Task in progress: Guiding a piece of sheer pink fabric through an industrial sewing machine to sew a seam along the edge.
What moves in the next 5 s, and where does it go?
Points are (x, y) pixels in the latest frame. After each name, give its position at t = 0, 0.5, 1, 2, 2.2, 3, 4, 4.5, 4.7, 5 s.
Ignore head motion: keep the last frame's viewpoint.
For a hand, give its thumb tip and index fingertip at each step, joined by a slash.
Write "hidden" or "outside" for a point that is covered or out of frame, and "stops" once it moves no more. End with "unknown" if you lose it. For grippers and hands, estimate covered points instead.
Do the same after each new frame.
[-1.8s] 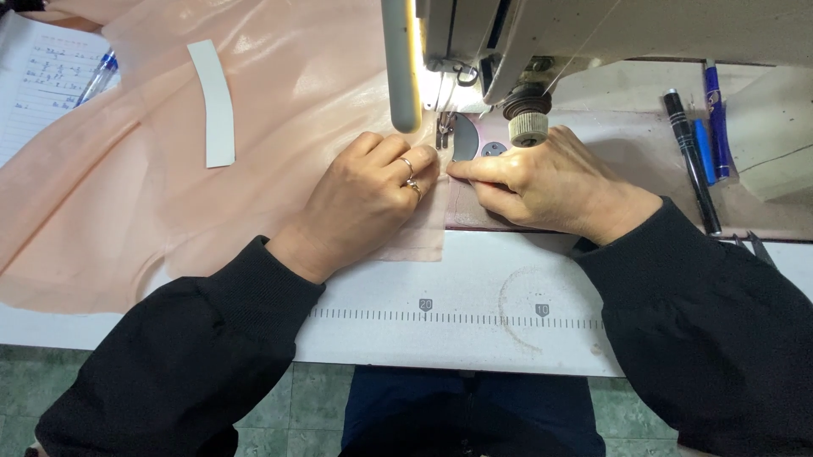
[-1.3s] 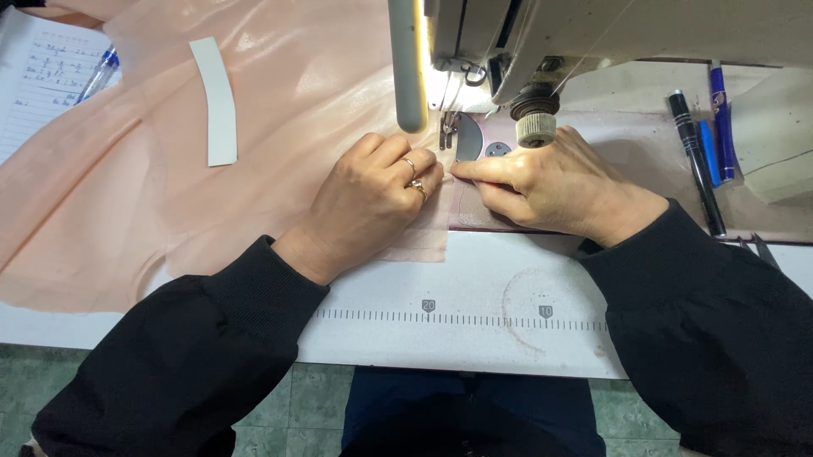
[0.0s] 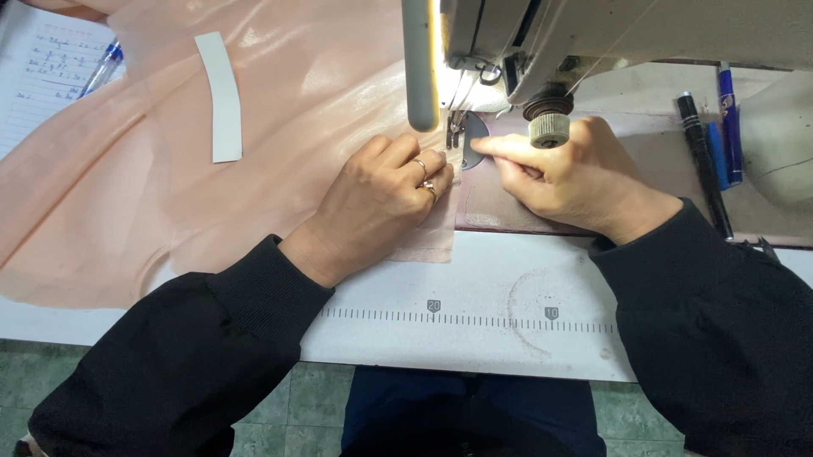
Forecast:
sheer pink fabric: (254, 131) (252, 130) (243, 130) (223, 140) (221, 141) (214, 125) (233, 126) stops
white paper strip: (225, 96) (225, 96) (225, 96) (225, 96) (217, 101) (426, 184) (439, 181) stops
left hand: (448, 162)/(426, 183) (450, 168)/(429, 178) (448, 163)/(424, 181) (271, 142)/(271, 138) (223, 171)/(245, 89) (422, 212)/(420, 208) (438, 207)/(435, 191) (425, 194)/(423, 194) (431, 196)/(429, 192) (433, 184)/(433, 185)
right hand: (510, 154)/(473, 142) (492, 180)/(459, 169) (489, 185)/(462, 166) (487, 192)/(463, 185) (493, 193)/(456, 178) (491, 189)/(468, 182) stops

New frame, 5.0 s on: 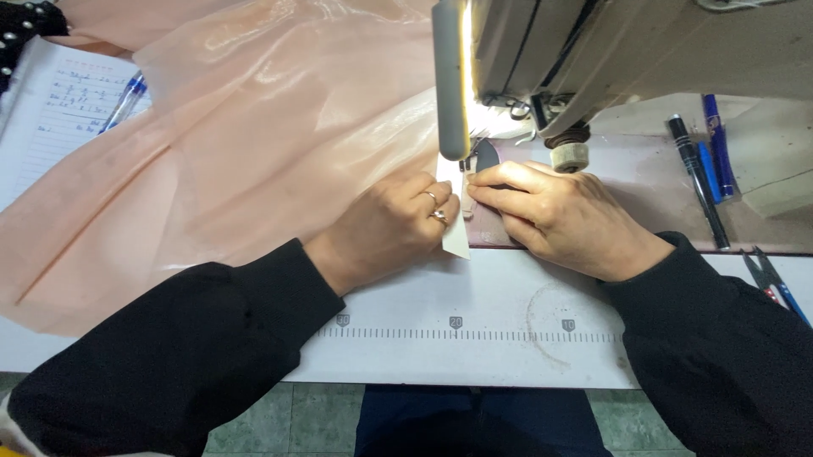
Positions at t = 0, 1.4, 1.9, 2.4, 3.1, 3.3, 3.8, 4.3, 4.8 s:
left hand: (447, 208)/(446, 209) (446, 204)/(433, 221) (446, 199)/(436, 214) (450, 194)/(439, 207) (431, 190)/(424, 215) (429, 191)/(423, 219) (442, 185)/(422, 202) (425, 187)/(410, 210) (427, 181)/(413, 201)
right hand: (504, 206)/(483, 202) (509, 201)/(484, 195) (508, 202)/(481, 194) (507, 205)/(485, 197) (507, 203)/(475, 184) stops

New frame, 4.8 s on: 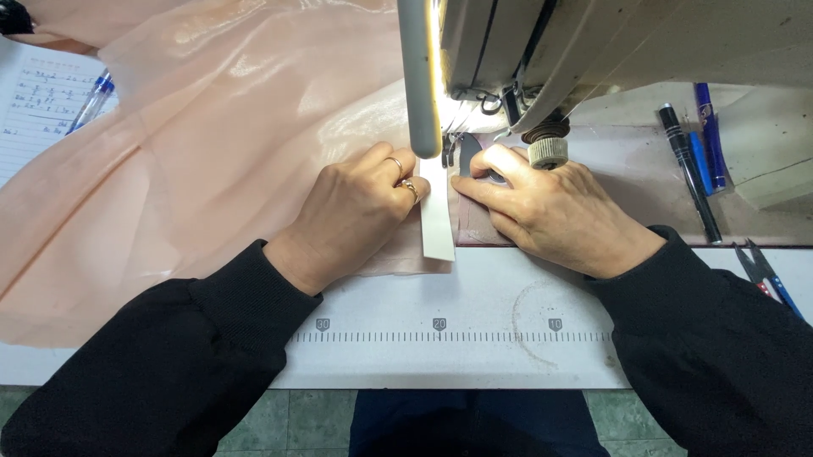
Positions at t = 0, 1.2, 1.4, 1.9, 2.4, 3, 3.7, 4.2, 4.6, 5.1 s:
white paper strip: (434, 202) (438, 193) (439, 191) (438, 182) (439, 177) (439, 176) (440, 176) (438, 185) (327, 155) (213, 129)
left hand: (411, 176)/(396, 197) (429, 201)/(422, 206) (424, 191)/(421, 203) (428, 188)/(423, 200) (425, 188)/(420, 203) (428, 189)/(422, 202) (425, 183)/(419, 203) (424, 184)/(420, 205) (305, 173)/(332, 156) (420, 209)/(428, 208)

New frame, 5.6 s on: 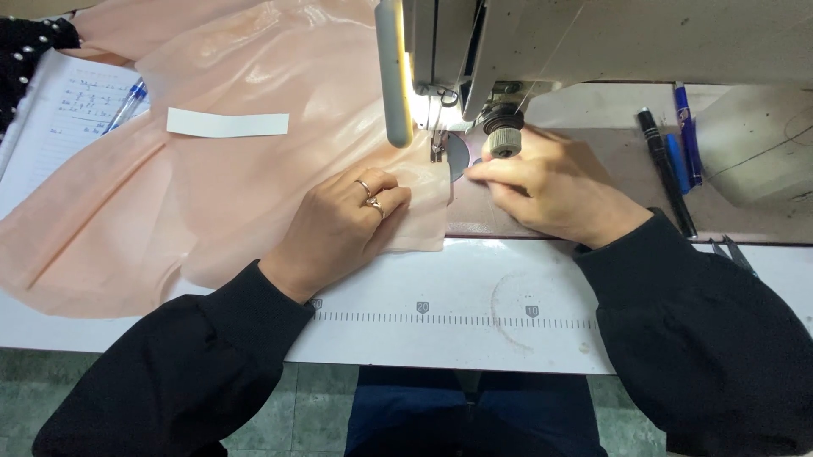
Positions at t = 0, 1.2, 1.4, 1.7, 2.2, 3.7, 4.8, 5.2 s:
left hand: (405, 203)/(402, 199) (398, 200)/(380, 209) (399, 198)/(379, 207) (397, 199)/(380, 208) (395, 199)/(382, 209) (371, 217)/(399, 175) (389, 206)/(421, 183) (394, 208)/(426, 181)
right hand: (493, 178)/(477, 178) (436, 208)/(458, 210) (427, 214)/(452, 213) (425, 208)/(451, 209) (433, 208)/(428, 202) (433, 215)/(448, 210) (458, 196)/(464, 220) (454, 197)/(465, 218)

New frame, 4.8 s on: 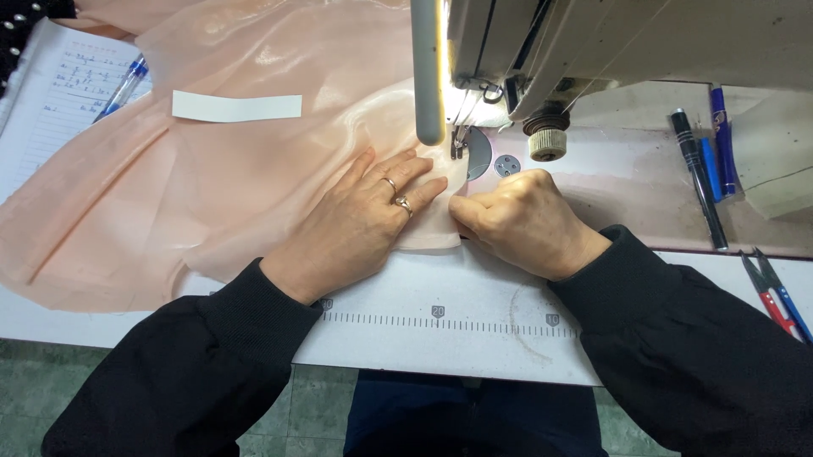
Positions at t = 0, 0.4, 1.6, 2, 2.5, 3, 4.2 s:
left hand: (406, 206)/(441, 182) (411, 208)/(446, 180) (450, 199)/(429, 197) (438, 189)/(429, 194) (439, 191)/(427, 195) (439, 191)/(427, 196) (452, 196)/(432, 198)
right hand: (478, 198)/(484, 223) (474, 198)/(486, 221) (467, 210)/(458, 204) (476, 191)/(473, 183) (476, 188)/(459, 178) (477, 184)/(460, 174) (476, 193)/(455, 178)

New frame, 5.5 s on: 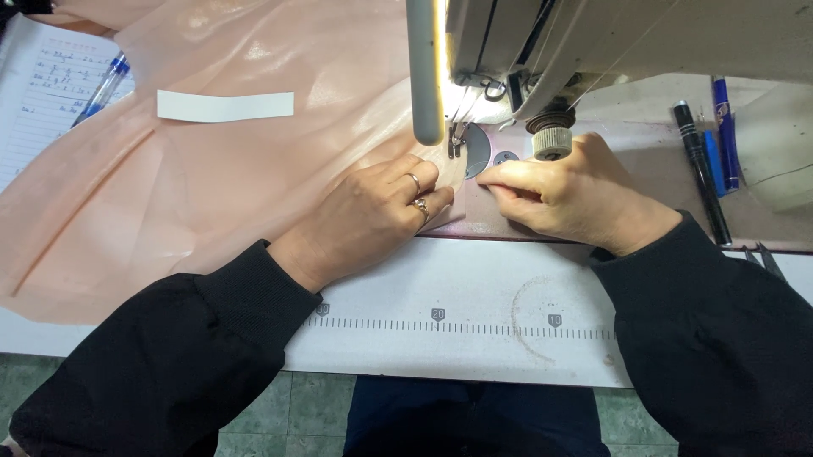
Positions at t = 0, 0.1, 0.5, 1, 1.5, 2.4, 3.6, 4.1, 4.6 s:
left hand: (451, 196)/(435, 201) (451, 198)/(437, 200) (451, 198)/(437, 200) (450, 193)/(431, 202) (444, 189)/(418, 204) (441, 179)/(417, 204) (437, 193)/(415, 202) (437, 189)/(424, 194) (448, 180)/(445, 181)
right hand: (498, 187)/(491, 190) (492, 187)/(486, 190) (497, 187)/(491, 188) (494, 192)/(484, 195) (492, 195)/(475, 198) (486, 193)/(464, 187) (464, 191)/(466, 188) (464, 195)/(447, 181) (462, 199)/(450, 185)

